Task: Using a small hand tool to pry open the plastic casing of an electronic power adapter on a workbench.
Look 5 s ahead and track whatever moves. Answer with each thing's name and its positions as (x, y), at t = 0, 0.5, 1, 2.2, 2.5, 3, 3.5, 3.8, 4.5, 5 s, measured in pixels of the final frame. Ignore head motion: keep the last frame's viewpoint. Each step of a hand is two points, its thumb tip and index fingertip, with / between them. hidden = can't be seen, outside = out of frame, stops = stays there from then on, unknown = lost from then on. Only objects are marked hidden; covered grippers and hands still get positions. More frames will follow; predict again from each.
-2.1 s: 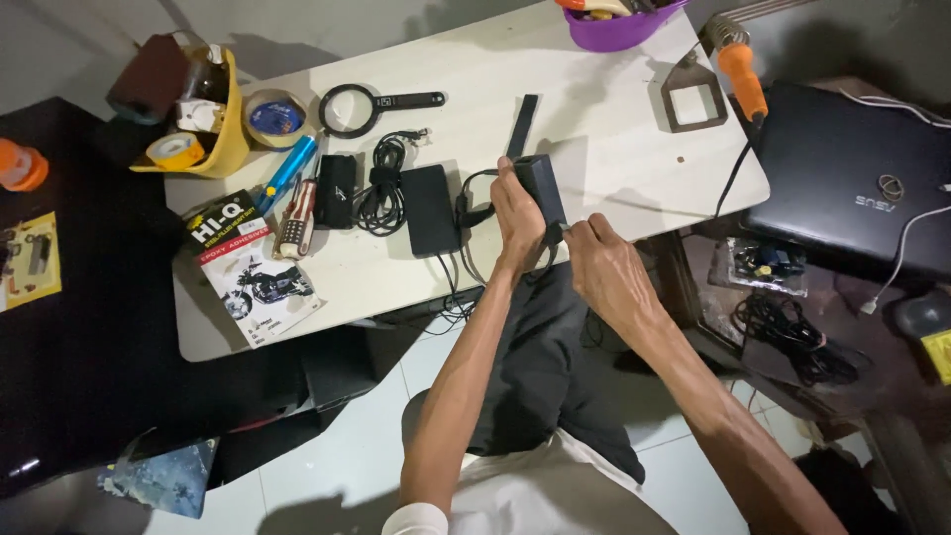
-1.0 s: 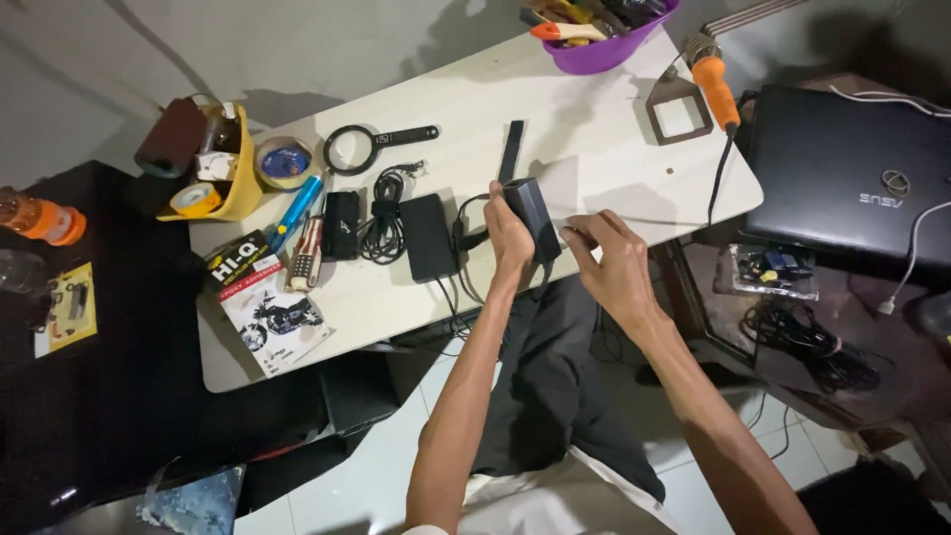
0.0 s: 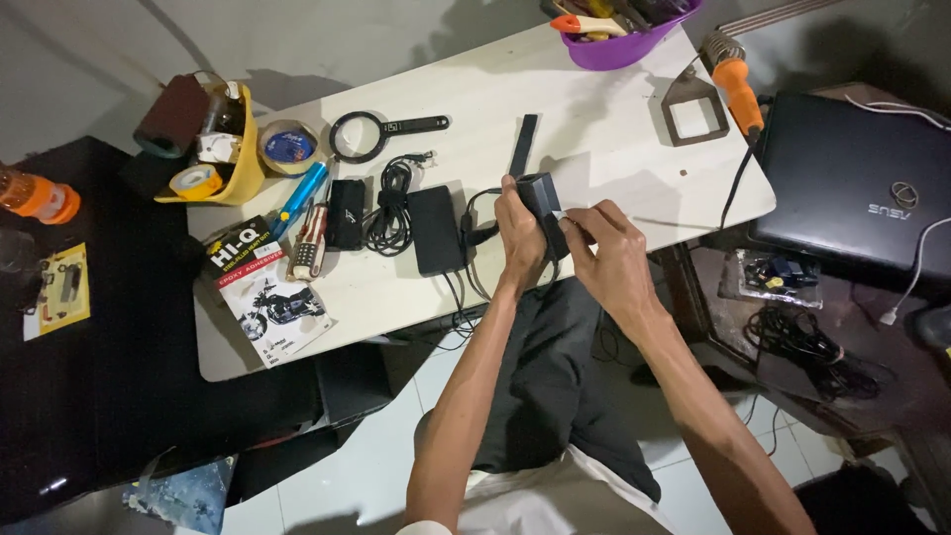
small metal blade tool: (562, 214) (558, 213) (558, 222) (568, 238) (567, 237) (570, 254) (572, 232) (564, 210) (556, 212) (560, 219)
left hand: (510, 182)/(548, 204) (506, 184)/(538, 196) (502, 185)/(546, 207) (506, 184)/(548, 207) (506, 186)/(548, 206) (510, 191)/(548, 212) (509, 183)/(552, 207) (511, 182)/(541, 196) (528, 198)/(534, 202) (508, 189)/(531, 198)
right hand: (566, 222)/(565, 213) (562, 221)/(565, 226) (565, 228)/(573, 241) (574, 243)/(577, 251) (571, 245)/(575, 255) (575, 262)/(579, 270) (575, 238)/(575, 244) (568, 216)/(571, 226) (560, 218)/(562, 226) (566, 233)/(569, 244)

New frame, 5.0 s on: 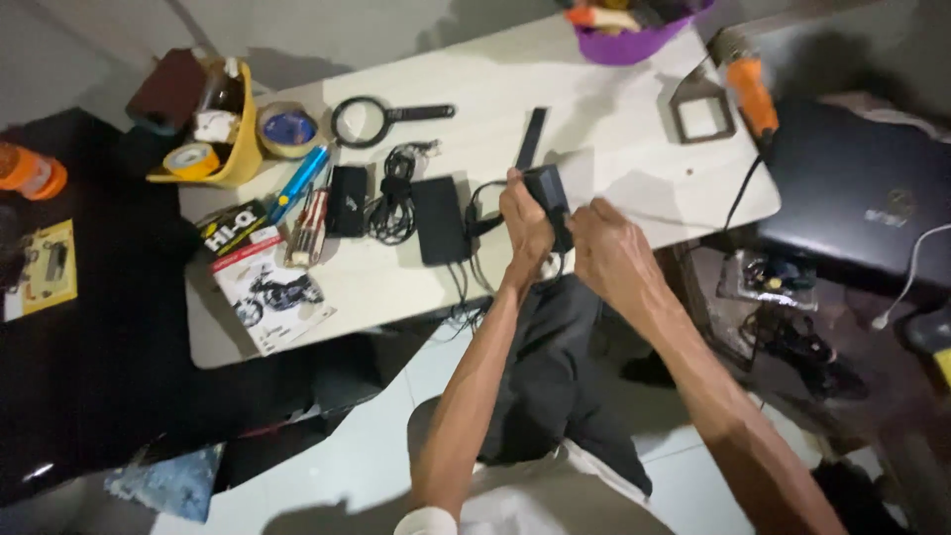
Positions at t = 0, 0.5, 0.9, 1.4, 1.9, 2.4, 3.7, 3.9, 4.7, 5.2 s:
small metal blade tool: (569, 213) (578, 236) (578, 251) (601, 247) (577, 203) (569, 200) (569, 201) (567, 223) (580, 270) (638, 253)
left hand: (516, 180)/(538, 191) (520, 169)/(534, 179) (519, 184)/(555, 201) (514, 168)/(546, 204) (530, 168)/(533, 165) (524, 172)/(540, 176) (514, 179)/(552, 196) (508, 173)/(547, 190) (494, 161)/(532, 186) (516, 175)/(552, 203)
right hand: (575, 227)/(578, 238) (582, 246)/(584, 258) (585, 260)/(588, 272) (603, 258)/(601, 261) (576, 209)/(576, 204) (571, 206)/(571, 199) (576, 204)/(576, 209) (571, 228)/(575, 234) (588, 277)/(589, 282) (642, 263)/(642, 259)

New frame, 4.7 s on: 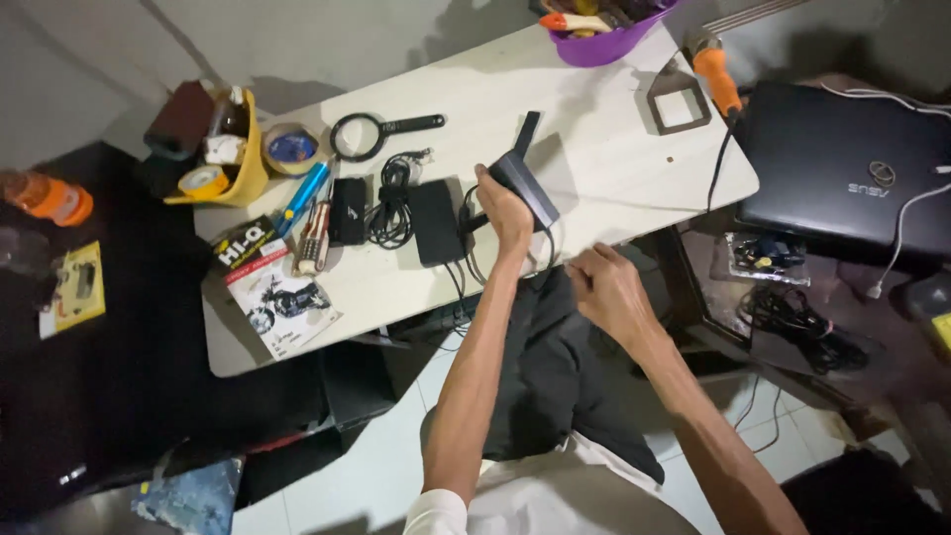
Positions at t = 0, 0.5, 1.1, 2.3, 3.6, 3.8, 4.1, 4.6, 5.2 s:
black power adapter with cable: (525, 190) (537, 217) (543, 217) (542, 212) (539, 206) (534, 210) (538, 207) (542, 205) (538, 214)
small metal blade tool: (566, 263) (617, 241) (589, 229) (613, 209) (558, 194) (555, 198) (557, 205) (567, 235) (564, 252)
left hand: (479, 166)/(516, 187) (498, 176)/(533, 200) (523, 163)/(537, 178) (511, 179)/(536, 180) (507, 177)/(547, 193) (520, 194)/(523, 199) (505, 176)/(530, 180) (503, 179)/(545, 202) (507, 195)/(524, 182)
right hand: (573, 270)/(575, 274) (621, 250)/(622, 247) (561, 239)/(582, 204) (607, 207)/(607, 179) (563, 198)/(561, 194) (560, 202)/(559, 199) (565, 211)/(561, 206) (574, 237)/(571, 238) (569, 260)/(567, 259)

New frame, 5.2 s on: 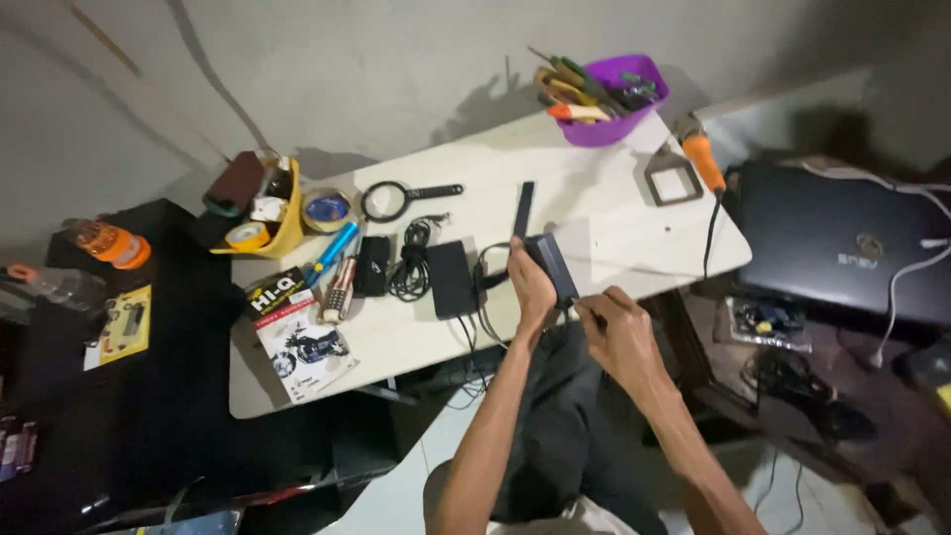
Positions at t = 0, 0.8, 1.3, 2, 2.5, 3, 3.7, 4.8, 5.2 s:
small metal blade tool: (575, 302) (613, 301) (597, 316) (599, 319) (597, 315) (599, 299) (587, 290) (582, 281) (584, 273)
left hand: (522, 249)/(538, 238) (539, 244)/(544, 228) (531, 238)/(551, 250) (521, 235)/(561, 253) (516, 230)/(559, 255) (504, 225)/(537, 239) (519, 220)/(544, 245) (519, 219)/(519, 228) (511, 226)/(521, 234)
right hand: (580, 309)/(579, 308) (620, 308)/(617, 308) (601, 323)/(602, 322) (604, 327)/(604, 325) (598, 318)/(600, 314) (599, 300)/(598, 294) (587, 292)/(584, 288) (587, 287)/(586, 287) (589, 282)/(586, 281)

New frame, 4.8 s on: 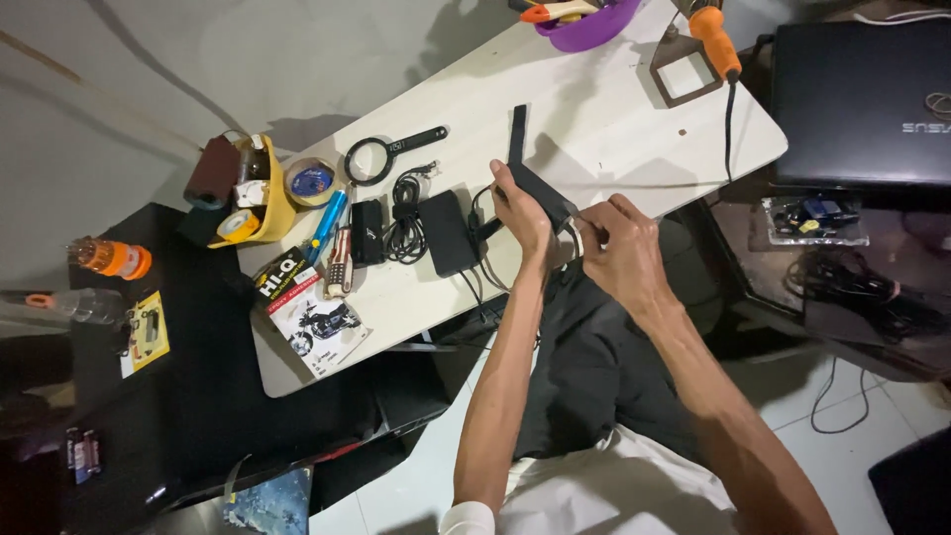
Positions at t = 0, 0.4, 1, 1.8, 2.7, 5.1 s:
black power adapter with cable: (539, 195) (537, 192) (539, 194) (533, 190) (547, 193) (576, 188)
small metal blade tool: (576, 217) (577, 208) (576, 210) (571, 201) (587, 210) (604, 160)
left hand: (497, 160)/(505, 168) (490, 169)/(509, 174) (495, 166)/(520, 179) (484, 164)/(497, 179) (504, 165)/(525, 165) unknown
right hand: (583, 222)/(581, 222) (583, 217)/(580, 216) (586, 215)/(579, 211) (578, 212)/(576, 209) (593, 219)/(587, 213) (571, 192)/(592, 161)

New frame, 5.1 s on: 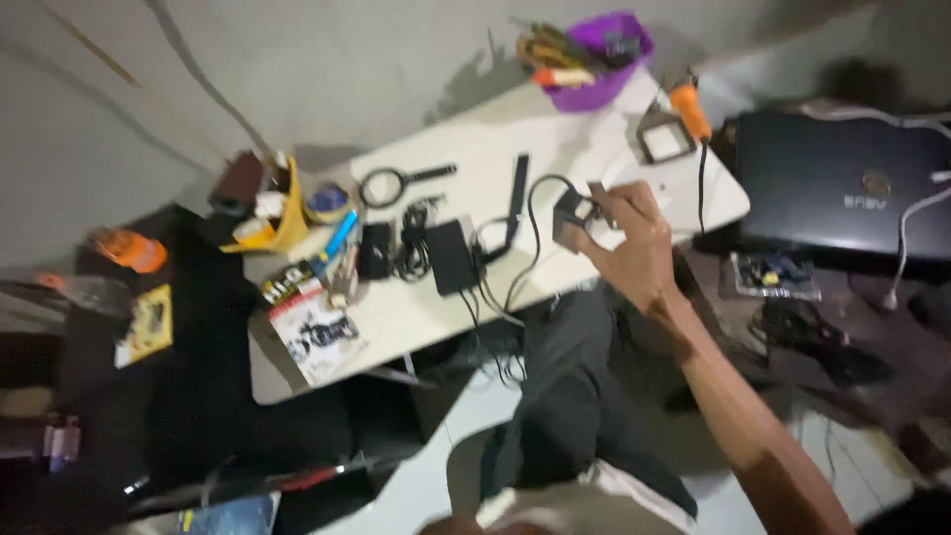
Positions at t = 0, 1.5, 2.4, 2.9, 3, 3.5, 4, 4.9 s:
black power adapter with cable: (574, 220) (569, 256) (552, 258) stops
small metal blade tool: (599, 198) (595, 240) (604, 271) (598, 275) (593, 274) (585, 274) (578, 272) (573, 269)
right hand: (570, 223)/(589, 199) (567, 265)/(587, 245) (601, 270)/(604, 259) (594, 274)/(592, 270) (592, 273)/(589, 269) (581, 273)/(577, 269) stops

